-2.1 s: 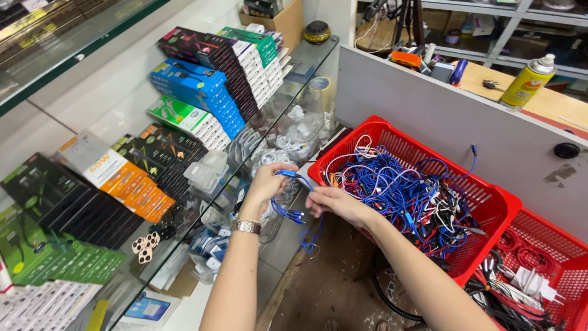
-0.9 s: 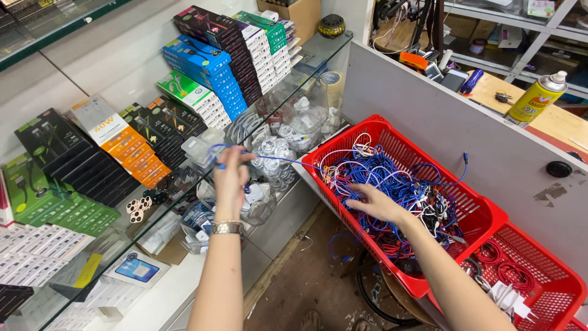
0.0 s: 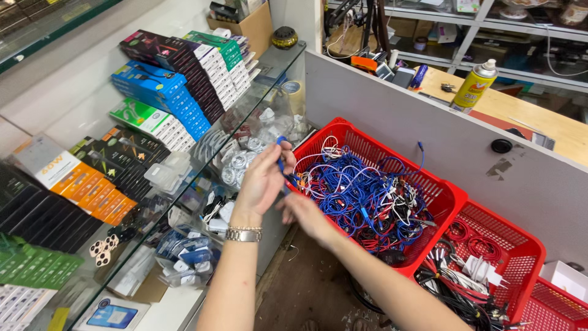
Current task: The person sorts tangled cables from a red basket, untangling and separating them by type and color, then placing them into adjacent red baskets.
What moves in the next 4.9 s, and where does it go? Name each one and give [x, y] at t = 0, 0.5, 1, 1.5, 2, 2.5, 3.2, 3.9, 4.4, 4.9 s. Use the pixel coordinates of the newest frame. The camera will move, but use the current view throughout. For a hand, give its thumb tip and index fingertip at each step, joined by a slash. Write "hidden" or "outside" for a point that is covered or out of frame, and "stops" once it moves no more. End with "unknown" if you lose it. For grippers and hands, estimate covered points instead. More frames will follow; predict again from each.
blue charging cable: [283, 170] [297, 191] [282, 168] [319, 188] [304, 189] [358, 168] [414, 157] [397, 161] [423, 157] [476, 187]
left hand: [275, 148]/[288, 149] [280, 182]/[287, 198] [277, 141]/[286, 144] [326, 199]/[314, 192] [314, 170]/[303, 186] [373, 169]/[368, 179] [435, 163]/[421, 166] [403, 159]/[393, 173] [435, 169]/[422, 167] [479, 167]/[484, 179]
right hand: [287, 195]/[277, 207] [332, 152]/[325, 160] [300, 209]/[289, 214] [369, 202]/[358, 209] [400, 188]/[389, 193] [387, 213]/[380, 220] [437, 205]/[423, 209] [469, 163]/[463, 171] [450, 196]/[440, 201] [488, 188]/[474, 180]

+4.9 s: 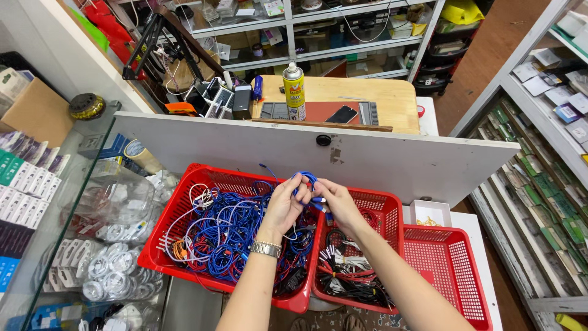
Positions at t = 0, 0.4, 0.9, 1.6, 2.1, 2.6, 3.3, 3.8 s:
blue charging cable: [308, 188] [309, 187] [331, 194] [390, 212] [426, 246] [420, 239] [405, 241] [405, 241]
left hand: [297, 174]/[306, 182] [298, 183]/[304, 182] [322, 190]/[326, 191] [384, 207]/[382, 205] [422, 244]/[424, 240] [421, 239]/[421, 238] [281, 195]/[282, 193] [212, 213]/[217, 208]
right hand: [318, 183]/[307, 180] [334, 183]/[331, 180] [347, 184]/[329, 192] [397, 212]/[392, 210] [425, 247]/[422, 247] [418, 238]/[424, 231] [291, 197]/[295, 193] [238, 218]/[238, 205]

